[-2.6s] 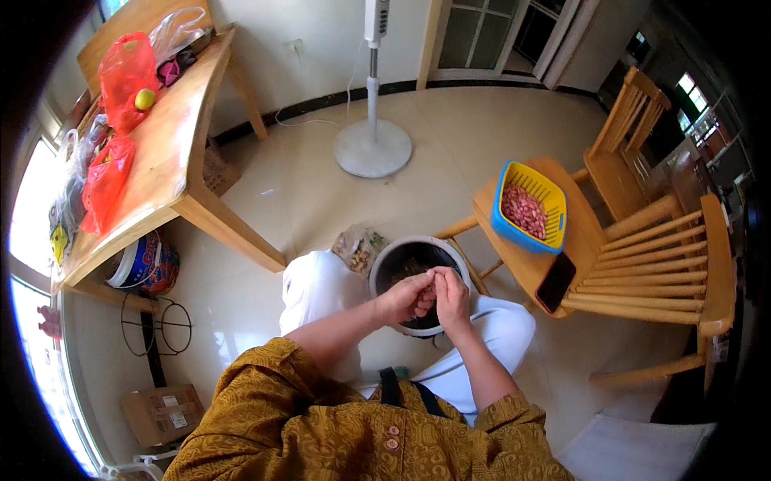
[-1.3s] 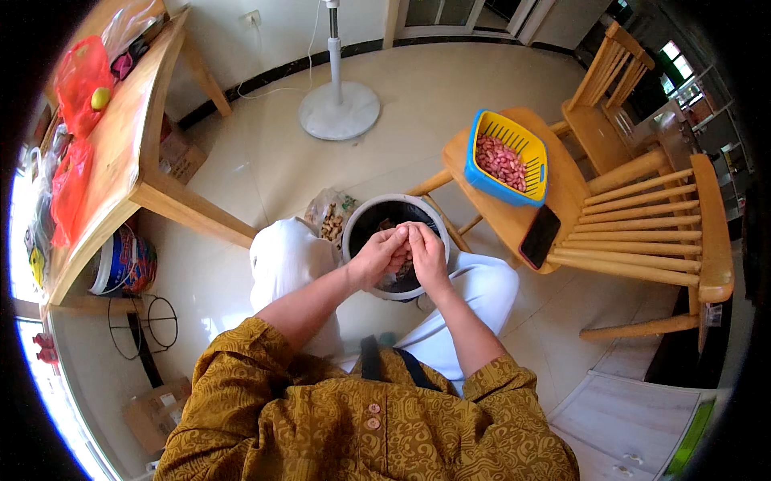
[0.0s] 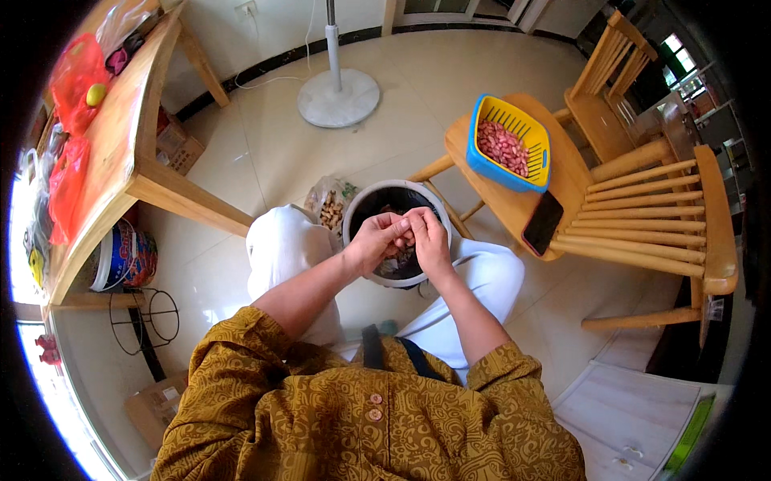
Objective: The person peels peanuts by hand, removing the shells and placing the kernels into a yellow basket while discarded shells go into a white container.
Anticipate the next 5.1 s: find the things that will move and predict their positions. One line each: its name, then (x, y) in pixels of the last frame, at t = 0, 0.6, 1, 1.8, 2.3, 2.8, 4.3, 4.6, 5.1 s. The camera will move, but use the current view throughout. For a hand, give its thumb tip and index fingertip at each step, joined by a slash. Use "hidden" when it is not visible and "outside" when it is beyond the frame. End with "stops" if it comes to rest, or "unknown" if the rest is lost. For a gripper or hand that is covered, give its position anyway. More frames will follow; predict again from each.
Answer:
handful of pink peanut kernels: (404, 238) (400, 240) (388, 217) (547, 134) hidden hidden hidden hidden hidden
left hand: (407, 220)/(408, 227) (406, 222)/(408, 217) (374, 198)/(400, 200) (359, 183)/(385, 190) (317, 192)/(325, 194) (341, 210)/(334, 211) (335, 218)/(333, 218) (357, 217)/(355, 219) (328, 211)/(324, 204)
right hand: (414, 214)/(408, 220) (417, 214)/(416, 215) (428, 211)/(425, 207) (569, 131)/(549, 122) (443, 169)/(432, 172) (414, 191)/(411, 193) (398, 215)/(401, 213) stops

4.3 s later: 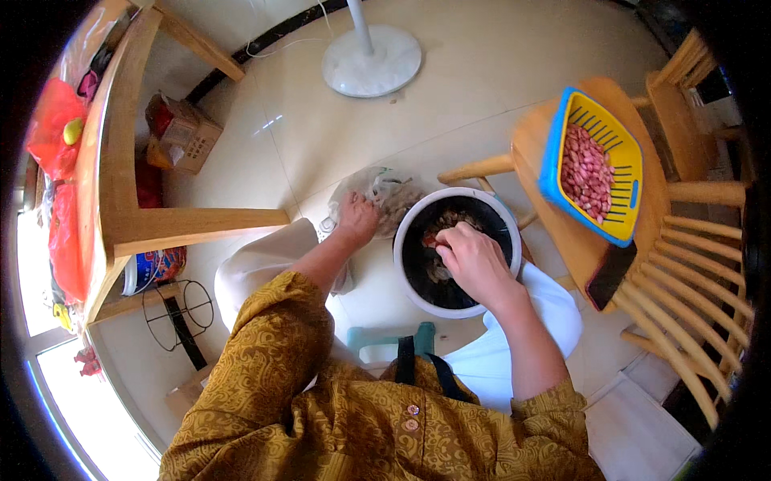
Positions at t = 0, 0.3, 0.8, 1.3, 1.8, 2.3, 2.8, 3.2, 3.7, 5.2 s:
handful of unshelled peanuts: hidden hidden hidden hidden hidden (376, 198) (365, 203) (424, 236) (439, 243) (437, 260)
left hand: (371, 215)/(370, 213) (398, 217)/(395, 217) (364, 205)/(360, 195) (360, 201)/(356, 193) (385, 195)/(380, 190) (392, 202)/(390, 200) (358, 186)/(361, 192) (415, 208)/(429, 212) (430, 214)/(444, 218) (432, 227)/(446, 249)
right hand: (443, 249)/(448, 243) (439, 250)/(443, 240) (441, 253)/(444, 242) (441, 264)/(446, 251) (441, 273)/(441, 253) (435, 274)/(438, 257) (434, 253)/(439, 243) (463, 228)/(455, 211) (461, 249)/(468, 239) (467, 253)/(461, 237)

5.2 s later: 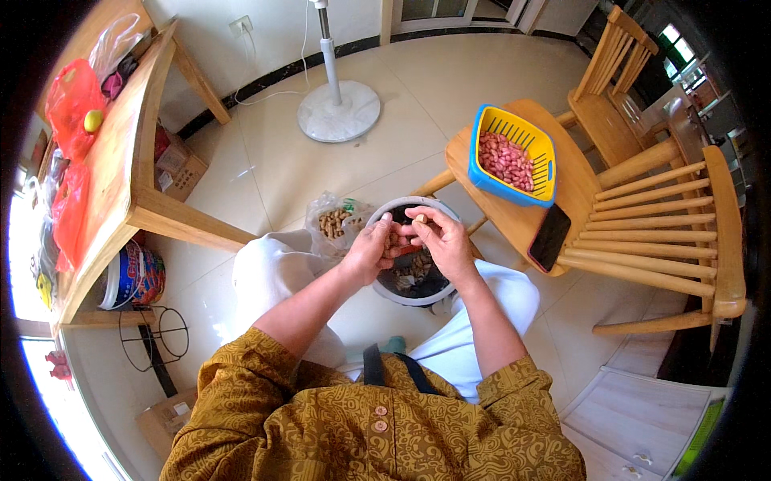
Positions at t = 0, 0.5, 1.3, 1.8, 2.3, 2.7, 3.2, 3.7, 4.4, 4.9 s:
handful of unshelled peanuts: (395, 242) (395, 248) (395, 248) (397, 249) (385, 243) hidden hidden hidden (398, 261) hidden
single peanut pod: (419, 219) (408, 230) (419, 234) (415, 239) (408, 244) hidden hidden hidden (406, 241) (417, 239)
left hand: (389, 214)/(401, 233) (406, 228)/(412, 223) (414, 240)/(420, 225) (420, 252)/(423, 233) (398, 239)/(396, 244) (401, 247)/(405, 258) (397, 248)/(401, 262) (396, 242)/(403, 257) (398, 237)/(405, 254) (414, 235)/(411, 250)
right hand: (416, 223)/(410, 214) (409, 231)/(399, 233) (411, 236)/(408, 241) (410, 244)/(405, 242) (409, 251)/(404, 238) (410, 253)/(405, 241) (408, 255)/(416, 259) (407, 249)/(404, 249) (415, 240)/(410, 235) (432, 232)/(427, 225)

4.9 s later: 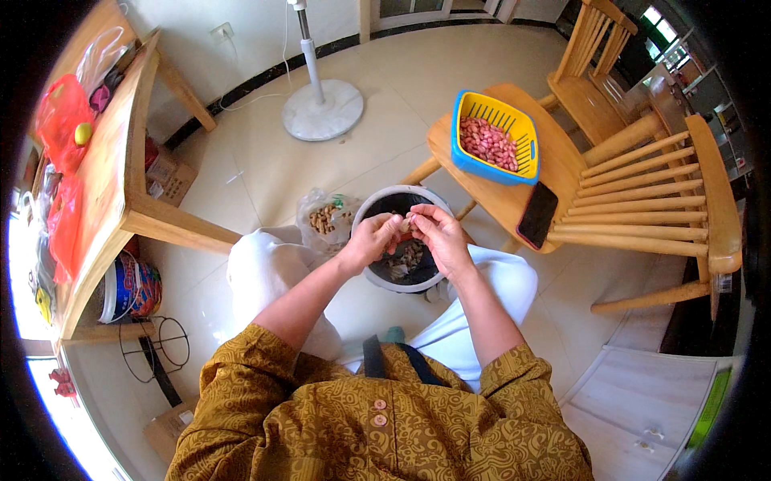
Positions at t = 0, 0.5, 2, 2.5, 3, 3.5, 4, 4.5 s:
handful of unshelled peanuts: hidden hidden (394, 247) (389, 246) (389, 248) (382, 251) (380, 256) (385, 251)
left hand: (401, 221)/(400, 236) (401, 228)/(397, 236) (395, 221)/(402, 244) (388, 214)/(399, 235) (391, 219)/(397, 237) (390, 218)/(395, 243) stops
right hand: (418, 216)/(414, 210) (410, 214)/(406, 215) (412, 210)/(411, 220) (403, 222)/(400, 210) (401, 226)/(395, 215) (394, 233)/(392, 225) (392, 236)/(393, 231) (397, 230)/(387, 221)

